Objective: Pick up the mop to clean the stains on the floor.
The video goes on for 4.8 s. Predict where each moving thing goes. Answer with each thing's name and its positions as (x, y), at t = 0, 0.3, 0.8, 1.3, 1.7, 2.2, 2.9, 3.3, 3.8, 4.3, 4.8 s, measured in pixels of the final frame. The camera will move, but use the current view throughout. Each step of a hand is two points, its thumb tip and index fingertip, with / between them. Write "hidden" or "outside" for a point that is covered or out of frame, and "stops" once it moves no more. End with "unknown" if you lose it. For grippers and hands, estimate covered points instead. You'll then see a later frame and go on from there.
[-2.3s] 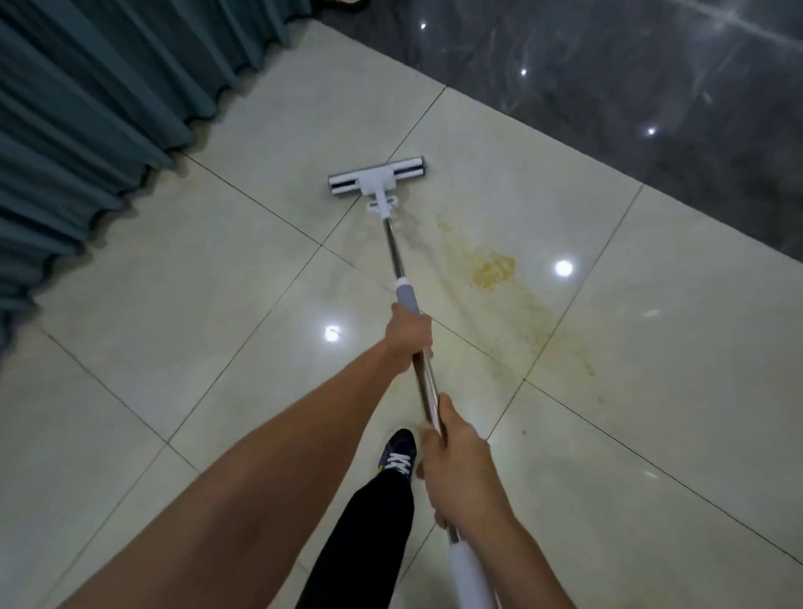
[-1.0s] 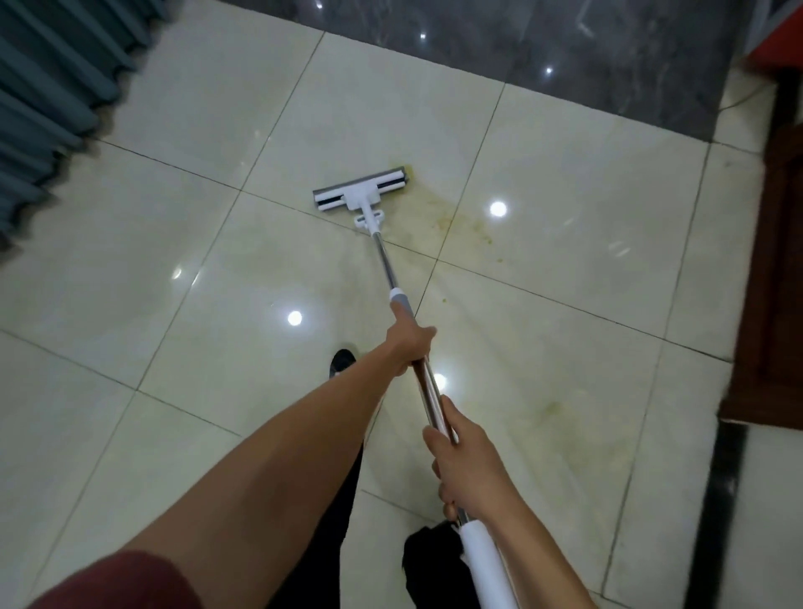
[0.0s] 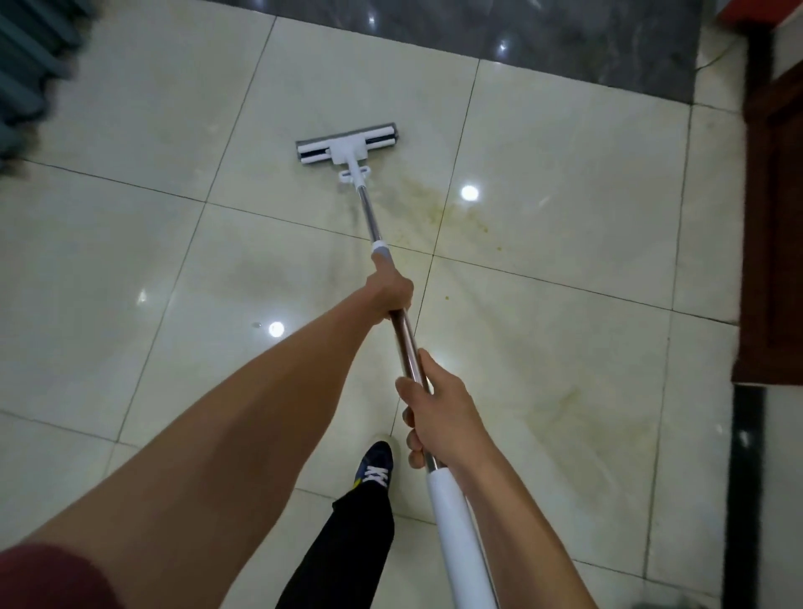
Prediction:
white sponge mop with steel handle: (395, 301) (464, 415) outside (586, 538) (524, 335) (512, 418) outside (410, 506) (344, 285) (376, 381) (411, 501)
left hand: (402, 292)/(377, 259) (467, 410)/(437, 358) outside/(571, 569) (583, 506)/(546, 443) (527, 314)/(509, 275) (515, 397)/(494, 350) outside/(457, 564) (425, 469)/(390, 423) (354, 269)/(337, 241) (382, 361)/(346, 329) (417, 475)/(364, 438)
right hand: (405, 381)/(400, 362) (483, 550)/(479, 507) outside outside (527, 402)/(529, 379) (517, 518)/(525, 480) outside outside (357, 364)/(360, 318) (415, 493)/(407, 429) outside/(469, 561)

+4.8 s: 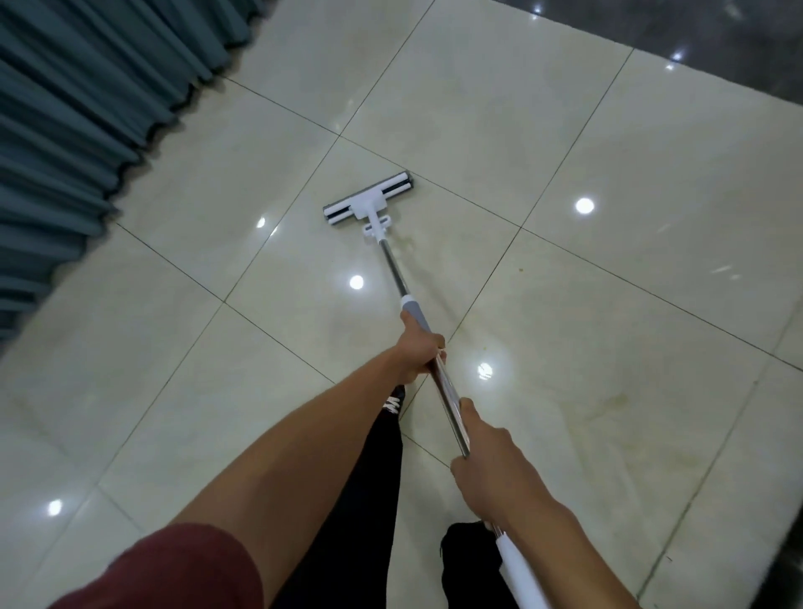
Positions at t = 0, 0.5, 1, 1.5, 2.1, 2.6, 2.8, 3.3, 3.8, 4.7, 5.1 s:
white sponge mop with steel handle: (429, 349) (358, 239) (385, 267) (442, 417) (374, 482) outside outside (505, 601) (526, 384) outside outside
left hand: (440, 345)/(407, 311) (368, 229)/(345, 210) (393, 262)/(372, 248) (450, 402)/(420, 366) (396, 448)/(382, 414) outside/(438, 601) outside (521, 575)/(503, 494) (540, 372)/(527, 321) outside outside
right hand: (462, 454)/(460, 390) (353, 266)/(371, 255) (391, 302)/(402, 292) (457, 533)/(450, 511) outside/(365, 573) outside outside outside (510, 453)/(525, 426) outside outside

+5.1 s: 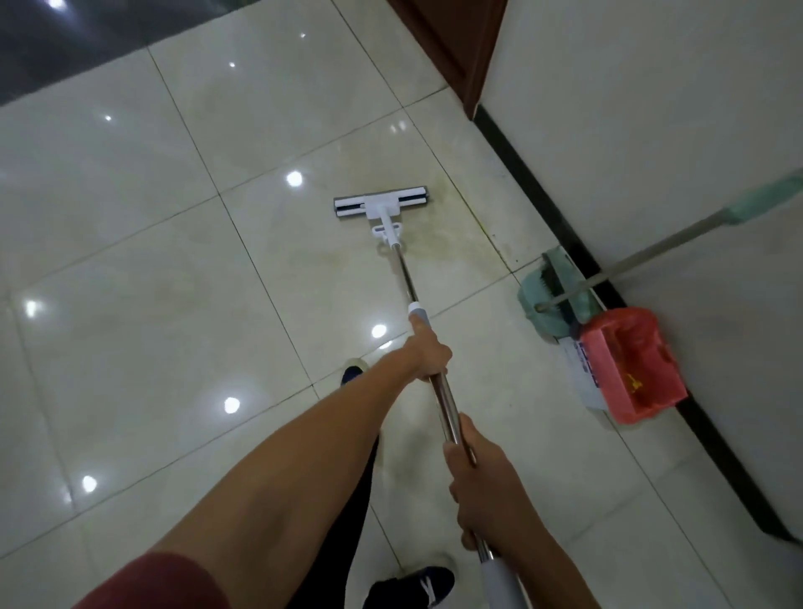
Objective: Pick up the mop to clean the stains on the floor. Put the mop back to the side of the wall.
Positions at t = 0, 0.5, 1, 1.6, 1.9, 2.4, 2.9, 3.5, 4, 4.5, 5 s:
white sponge mop with steel handle: (433, 359) (355, 148) (349, 195) (369, 425) (342, 379) (313, 248) (391, 384) (565, 500) (478, 287) (460, 139) (552, 33)
left hand: (446, 354)/(411, 313) (365, 146)/(343, 122) (362, 200)/(335, 176) (384, 415)/(344, 375) (356, 371)/(325, 340) (322, 245)/(300, 225) (396, 368)/(370, 341) (554, 471)/(518, 425) (486, 271)/(459, 258) (439, 143)/(444, 147) (510, 64)/(524, 46)
right hand: (450, 440)/(443, 438) (348, 166)/(350, 164) (351, 231)/(364, 214) (388, 536)/(397, 473) (355, 458)/(362, 435) (318, 268)/(325, 264) (416, 451)/(415, 448) outside (499, 328)/(494, 330) (472, 151)/(477, 163) (616, 2)/(612, 22)

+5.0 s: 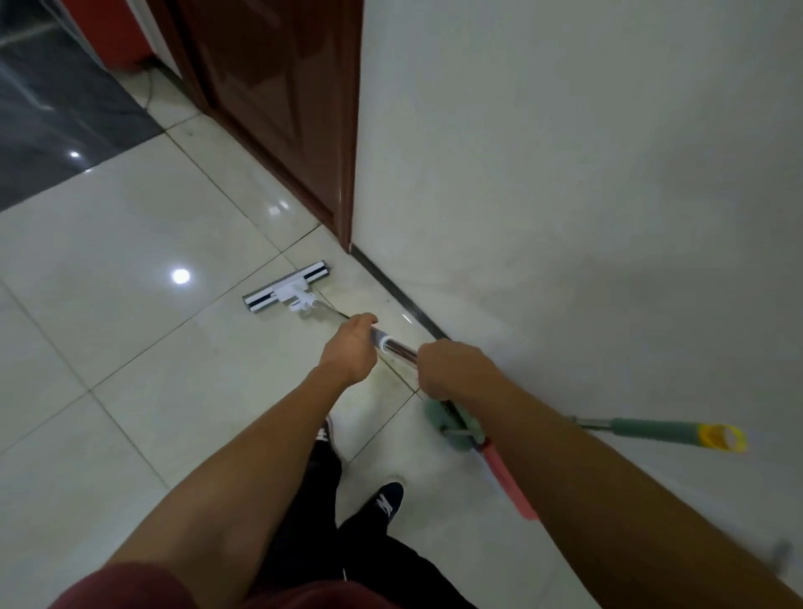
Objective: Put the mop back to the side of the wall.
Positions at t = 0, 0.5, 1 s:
white sponge mop with steel handle: (391, 345) (417, 245) (453, 141)
left hand: (366, 348)/(375, 323) (380, 261)/(391, 250) (415, 197)/(413, 195)
right hand: (430, 367)/(431, 364) (438, 220)/(441, 224) (482, 94)/(478, 96)

